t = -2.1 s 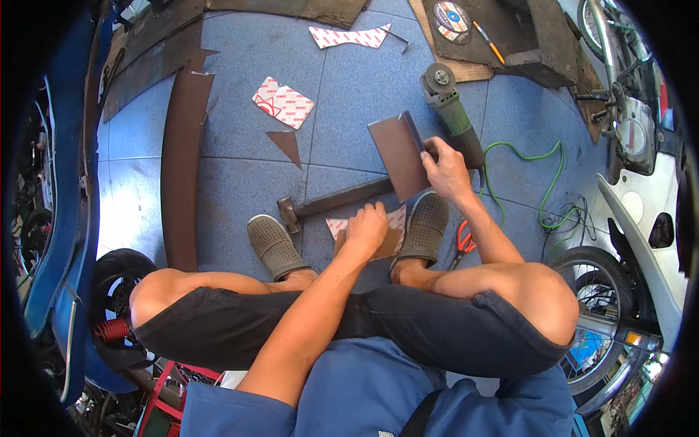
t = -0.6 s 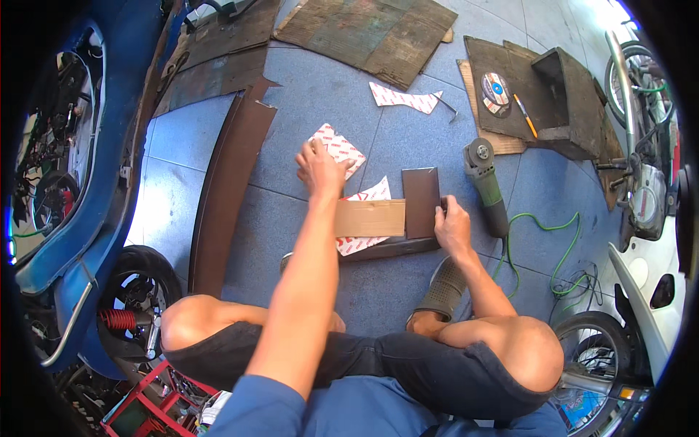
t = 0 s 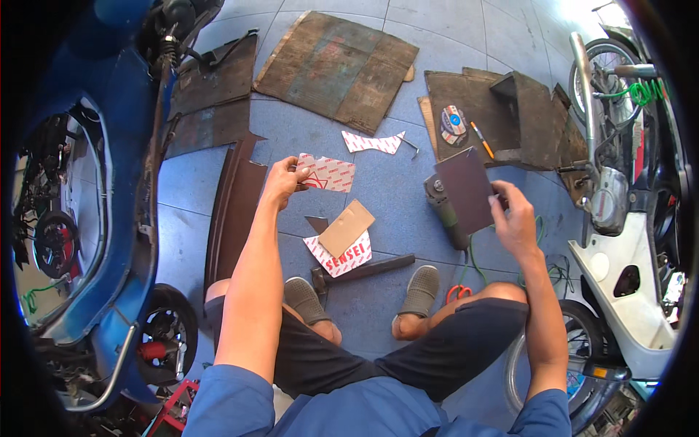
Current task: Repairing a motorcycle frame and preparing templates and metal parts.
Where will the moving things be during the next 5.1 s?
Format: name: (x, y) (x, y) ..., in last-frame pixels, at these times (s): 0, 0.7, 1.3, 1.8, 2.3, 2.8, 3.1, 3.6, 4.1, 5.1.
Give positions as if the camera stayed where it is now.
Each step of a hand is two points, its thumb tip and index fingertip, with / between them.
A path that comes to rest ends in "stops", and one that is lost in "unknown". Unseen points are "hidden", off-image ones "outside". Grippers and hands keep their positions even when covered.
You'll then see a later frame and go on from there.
small bent brown metal plate: (466, 191) outside hidden hidden hidden (604, 427) (624, 394) (636, 368) (654, 302) (640, 279)
small notched printed cardboard template: (325, 173) hidden hidden hidden hidden outside (601, 425) (655, 348) (656, 286) (640, 268)
right hand: (492, 200)/(493, 186) outside unknown

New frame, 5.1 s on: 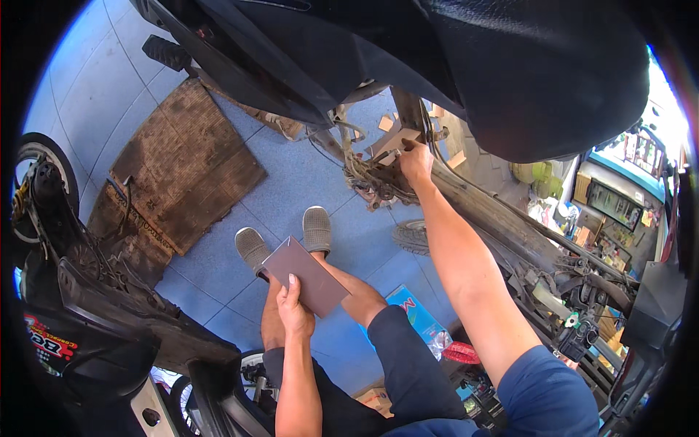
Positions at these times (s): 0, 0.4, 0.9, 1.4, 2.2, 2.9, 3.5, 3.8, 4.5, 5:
small bent brown metal plate: (306, 276) (310, 281) (314, 308) (350, 334) (328, 340) (297, 291) (314, 290) stops
small notched printed cardboard template: (394, 144) (400, 190) (386, 216) (438, 136) (398, 173) (404, 166) stops
left hand: (290, 276)/(300, 268) (296, 281)/(302, 271) (303, 309)/(310, 301) (326, 340)/(334, 330) (312, 349)/(320, 330) (294, 302)/(293, 279) (311, 301)/(313, 281) (305, 301)/(306, 280) (305, 299)/(315, 282) (298, 300)/(308, 281)
right hand: (401, 151)/(404, 140) (408, 196)/(413, 190) (393, 220)/(394, 214) (427, 155)/(426, 149) (414, 168)/(408, 159) (407, 174)/(410, 156) (403, 166)/(417, 147) (406, 168)/(416, 147) (403, 167)/(416, 145) (404, 172)/(415, 151)

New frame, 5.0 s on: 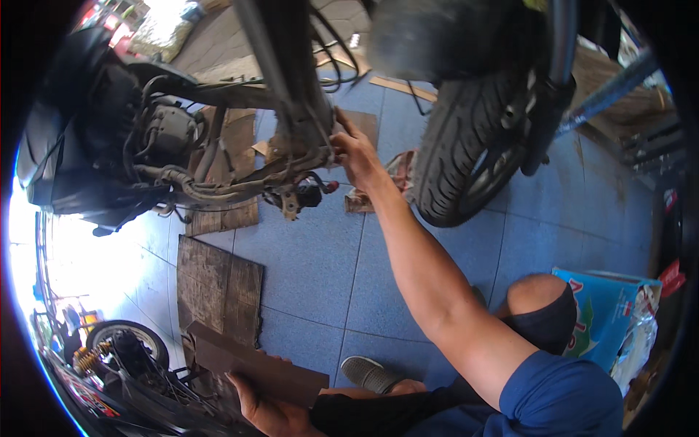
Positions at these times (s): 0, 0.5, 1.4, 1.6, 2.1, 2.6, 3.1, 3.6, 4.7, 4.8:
small bent brown metal plate: (258, 367) (251, 359) outside outside hidden hidden hidden hidden outside outside
small notched printed cardboard template: (333, 133) (374, 190) (501, 401) outside hidden hidden hidden hidden outside outside
left hand: (227, 378)/(243, 354) (227, 372)/(240, 351) outside unknown
right hand: (333, 139)/(334, 112) (358, 138)/(353, 131) (508, 413)/(494, 361) outside/(522, 425) unknown

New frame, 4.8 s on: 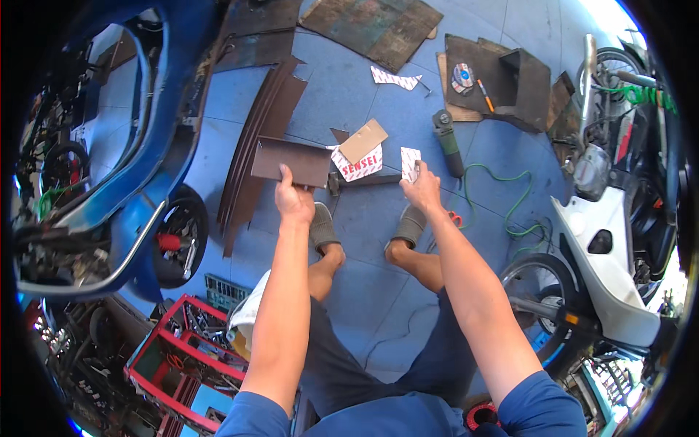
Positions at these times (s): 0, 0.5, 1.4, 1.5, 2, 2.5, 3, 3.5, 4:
small bent brown metal plate: (291, 162) (319, 114) (335, 91) (334, 90) (344, 84) (344, 84) (334, 93) (330, 96) (317, 95)
small notched printed cardboard template: (411, 165) (402, 152) (402, 152) (402, 152) (402, 152) (402, 152) (402, 152) (398, 145) (399, 155)
rectangular cardboard template: (363, 141) (358, 141) (343, 112) (342, 110) (334, 107) (339, 107) (331, 116) (329, 119) (318, 119)
left hand: (284, 165)/(292, 159) (314, 114)/(320, 109) (314, 116)/(333, 97) (315, 115)/(333, 97) (317, 110)/(335, 93) (317, 109)/(335, 92) (301, 119)/(315, 101) (300, 123)/(313, 105) (289, 118)/(302, 102)
right hand: (402, 182)/(418, 163) (374, 138)/(389, 127) (371, 110)/(376, 115) (369, 109)/(375, 115) (363, 105)/(373, 111) (363, 107)/(377, 107) (400, 125)/(416, 125) (393, 143)/(417, 136) (370, 148)/(384, 139)

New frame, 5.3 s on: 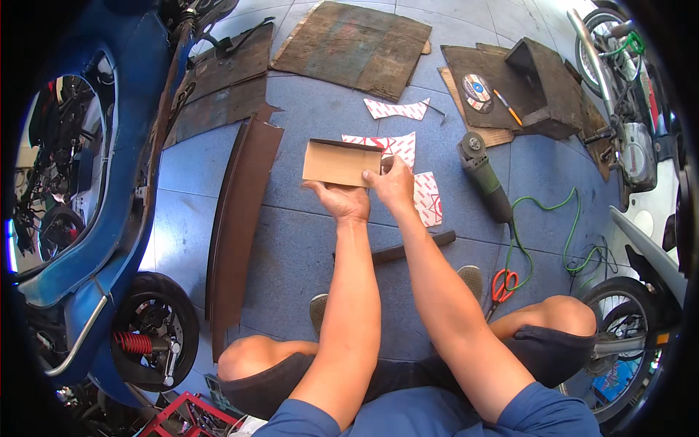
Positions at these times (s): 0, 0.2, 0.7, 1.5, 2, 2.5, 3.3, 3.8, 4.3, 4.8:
small bent brown metal plate: (345, 146) (345, 147) (341, 150) (334, 159) (347, 164) (352, 154) (333, 170) (330, 175) (349, 170) (373, 160)
rectangular cardboard template: (341, 165) (341, 167) (341, 169) (402, 137) (407, 131) (407, 131) (396, 124) (377, 125) (416, 99) (377, 84)
left hand: (298, 184)/(323, 151) (299, 180)/(325, 149) (297, 183)/(320, 157) (318, 159)/(308, 152) (332, 154)/(322, 149) (338, 142)/(332, 137) (312, 162)/(303, 159) (311, 166)/(307, 164) (333, 166)/(330, 162) (358, 162)/(328, 163)
right hand: (368, 172)/(383, 165) (363, 166)/(375, 165) (366, 166)/(375, 158) (414, 160)/(429, 158) (395, 170)/(417, 152) (413, 189)/(436, 173) (382, 151)/(405, 133) (369, 155)/(392, 138) (416, 126)/(417, 126) (420, 114)/(417, 113)

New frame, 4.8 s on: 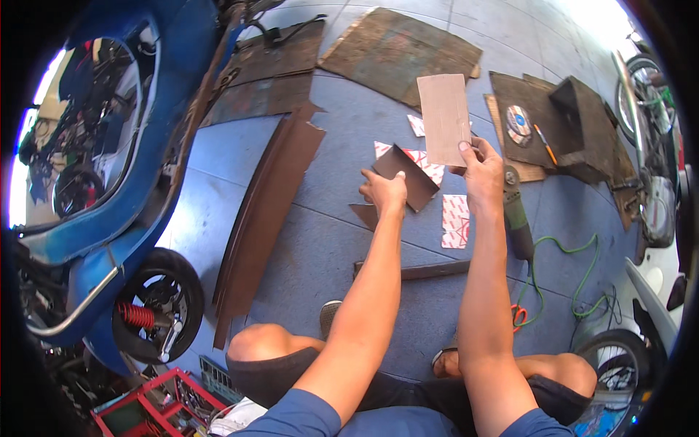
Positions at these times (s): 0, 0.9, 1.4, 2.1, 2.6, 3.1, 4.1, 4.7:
rectangular cardboard template: (446, 120) (517, 143) (542, 170) (424, 204) (305, 209) (332, 196) (306, 184) (356, 152)
long brown metal channel: (262, 216) (269, 203) (287, 216) (288, 217) (299, 231) (297, 228) (292, 225) (293, 244)
left hand: (390, 176)/(359, 172) (255, 165)/(250, 171) (272, 159)/(281, 172) (275, 170)/(276, 182) (300, 177)/(299, 191) (305, 198)/(293, 198) (300, 202)/(294, 205) (289, 211)/(290, 213)
right hand: (461, 139)/(457, 137) (456, 146)/(451, 143) (483, 149)/(478, 146) (435, 164)/(433, 162) (355, 199)/(357, 199) (363, 197)/(363, 195) (342, 190)/(349, 183) (450, 118)/(443, 114)

